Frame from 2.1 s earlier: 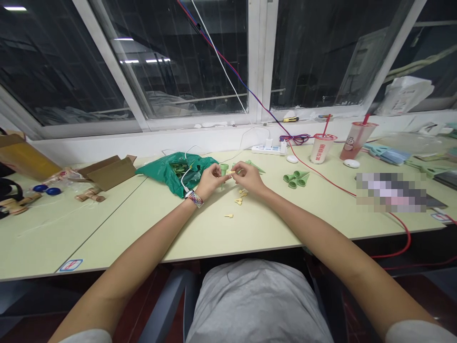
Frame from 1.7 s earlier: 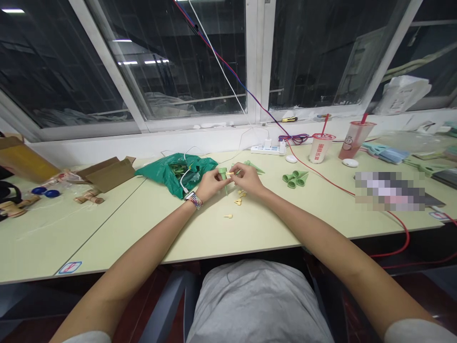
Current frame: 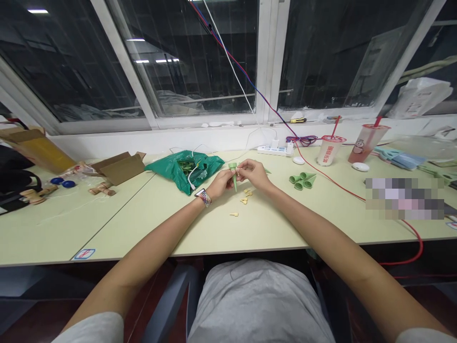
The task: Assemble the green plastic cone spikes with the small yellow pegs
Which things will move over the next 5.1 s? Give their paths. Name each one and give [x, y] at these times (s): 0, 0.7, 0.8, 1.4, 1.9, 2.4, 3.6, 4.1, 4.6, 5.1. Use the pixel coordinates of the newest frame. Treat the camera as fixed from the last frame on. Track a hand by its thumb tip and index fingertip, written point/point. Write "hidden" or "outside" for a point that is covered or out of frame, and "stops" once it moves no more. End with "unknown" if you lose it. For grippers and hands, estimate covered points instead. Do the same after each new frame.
green plastic cone spike: [233, 173] [223, 186] [223, 186] [223, 186] [225, 186] [236, 174] [227, 172] [229, 171] [232, 174] [231, 175]
small yellow peg: [237, 171] [226, 181] [226, 181] [226, 181] [228, 181] hidden [241, 170] [241, 171] [238, 172] [237, 172]
left hand: [237, 169]/[234, 182] [215, 154]/[231, 165] [216, 155]/[232, 165] [220, 153]/[233, 167] [224, 153]/[234, 164] [236, 167]/[234, 164] [234, 172]/[229, 162] [236, 173]/[230, 164] [238, 175]/[233, 166] [239, 176]/[232, 169]
right hand: [234, 170]/[240, 170] [226, 181]/[231, 180] [225, 183]/[230, 182] [224, 182]/[229, 183] [227, 181]/[233, 182] [238, 167]/[242, 168] [244, 176]/[245, 174] [241, 172]/[243, 171] [240, 174]/[241, 174] [239, 174]/[240, 174]

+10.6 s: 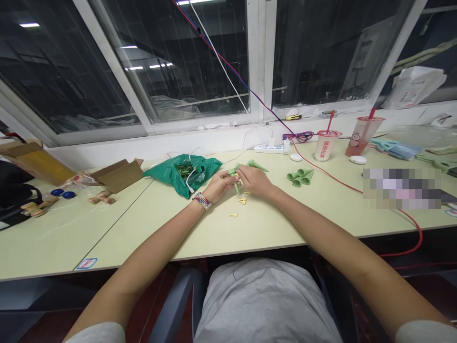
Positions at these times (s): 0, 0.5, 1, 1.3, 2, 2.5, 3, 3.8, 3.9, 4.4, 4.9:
green plastic cone spike: [235, 179] [232, 173] [231, 170] [232, 174] [231, 173] [231, 171] [234, 171] [236, 177] [235, 173] [234, 169] [261, 159]
small yellow peg: [236, 174] [237, 172] [236, 172] [236, 172] [235, 171] hidden hidden hidden hidden [231, 165] hidden
left hand: [241, 179]/[240, 175] [241, 178]/[238, 172] [239, 175]/[236, 168] [240, 177]/[238, 172] [238, 175]/[238, 168] [241, 177]/[238, 167] [238, 172]/[236, 166] [237, 173]/[232, 172] [236, 171]/[231, 169] [233, 170]/[225, 169] [230, 171]/[228, 169]

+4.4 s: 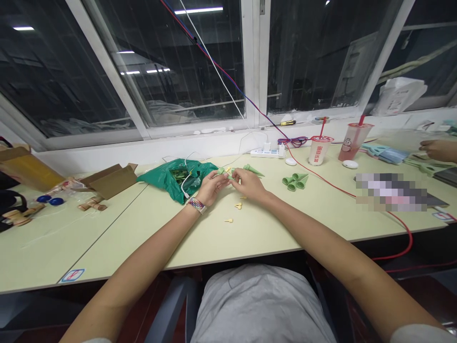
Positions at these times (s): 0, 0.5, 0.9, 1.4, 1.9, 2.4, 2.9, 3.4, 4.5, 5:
green plastic cone spike: [230, 174] [257, 163] [258, 170] [256, 169] [258, 170] [258, 170] hidden hidden hidden hidden
green plastic cone spike: hidden hidden hidden hidden hidden [296, 175] [245, 165] [209, 171] [204, 175] [207, 175]
small yellow peg: hidden [243, 197] [243, 197] [243, 197] [243, 197] [243, 197] [243, 197] hidden hidden [221, 184]
left hand: [228, 175]/[221, 174] [226, 176]/[224, 173] [228, 178]/[226, 175] [228, 178]/[227, 175] [227, 179]/[226, 175] [216, 171]/[216, 169] [219, 171]/[219, 166] [203, 164]/[200, 166] [203, 167]/[206, 166] [207, 165]/[209, 168]
right hand: [231, 181]/[233, 180] [263, 166]/[262, 167] [265, 171]/[263, 171] [265, 172]/[262, 171] [273, 164]/[271, 162] [302, 177]/[291, 175] [242, 170]/[243, 164] [212, 182]/[216, 169] [221, 194]/[218, 196] [221, 187]/[217, 185]

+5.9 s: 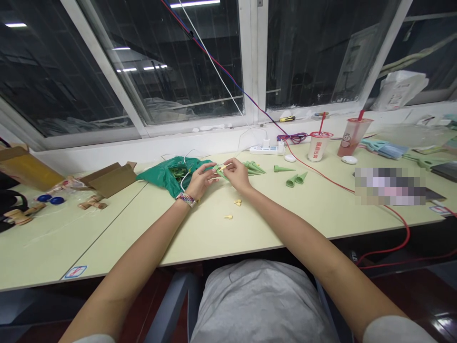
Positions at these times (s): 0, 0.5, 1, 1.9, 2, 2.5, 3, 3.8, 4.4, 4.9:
green plastic cone spike: [220, 172] [223, 174] [224, 173] [224, 172] [224, 172] [223, 174] [223, 181] [224, 182] [227, 186] [228, 184]
small yellow peg: [223, 168] [224, 168] [224, 168] [224, 168] [224, 169] [223, 169] [224, 172] [225, 178] [231, 178] [231, 178]
small yellow peg: hidden hidden hidden hidden hidden hidden [242, 195] [243, 192] [242, 179] [240, 177]
left hand: [218, 170]/[217, 165] [218, 170]/[218, 165] [220, 172]/[219, 167] [221, 171]/[221, 167] [222, 171]/[221, 166] [220, 167]/[219, 164] [223, 170]/[222, 167] [224, 171]/[223, 168] [227, 175]/[226, 169] [228, 175]/[227, 169]
right hand: [225, 169]/[225, 165] [227, 169]/[224, 166] [227, 168]/[223, 166] [227, 169]/[222, 168] [228, 169]/[223, 168] [225, 167]/[223, 165] [245, 192]/[245, 190] [249, 193]/[240, 195] [243, 181]/[241, 179] [243, 180]/[242, 178]

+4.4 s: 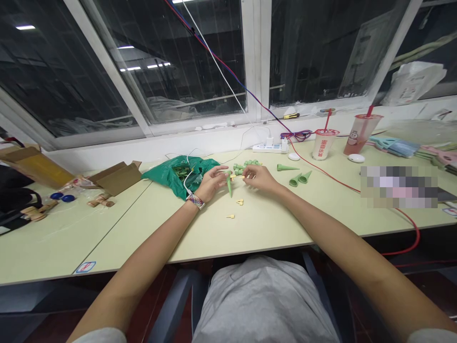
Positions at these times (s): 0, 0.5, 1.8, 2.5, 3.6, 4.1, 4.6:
left hand: [229, 174]/[228, 168] [230, 174]/[229, 168] [238, 179]/[238, 176] [237, 182]/[236, 171] [242, 181]/[235, 173] stops
right hand: [246, 180]/[244, 178] [245, 179]/[244, 177] [237, 178]/[241, 176] [238, 181]/[237, 180] [238, 178]/[240, 180] [239, 178]/[241, 176] [238, 174]/[244, 182]

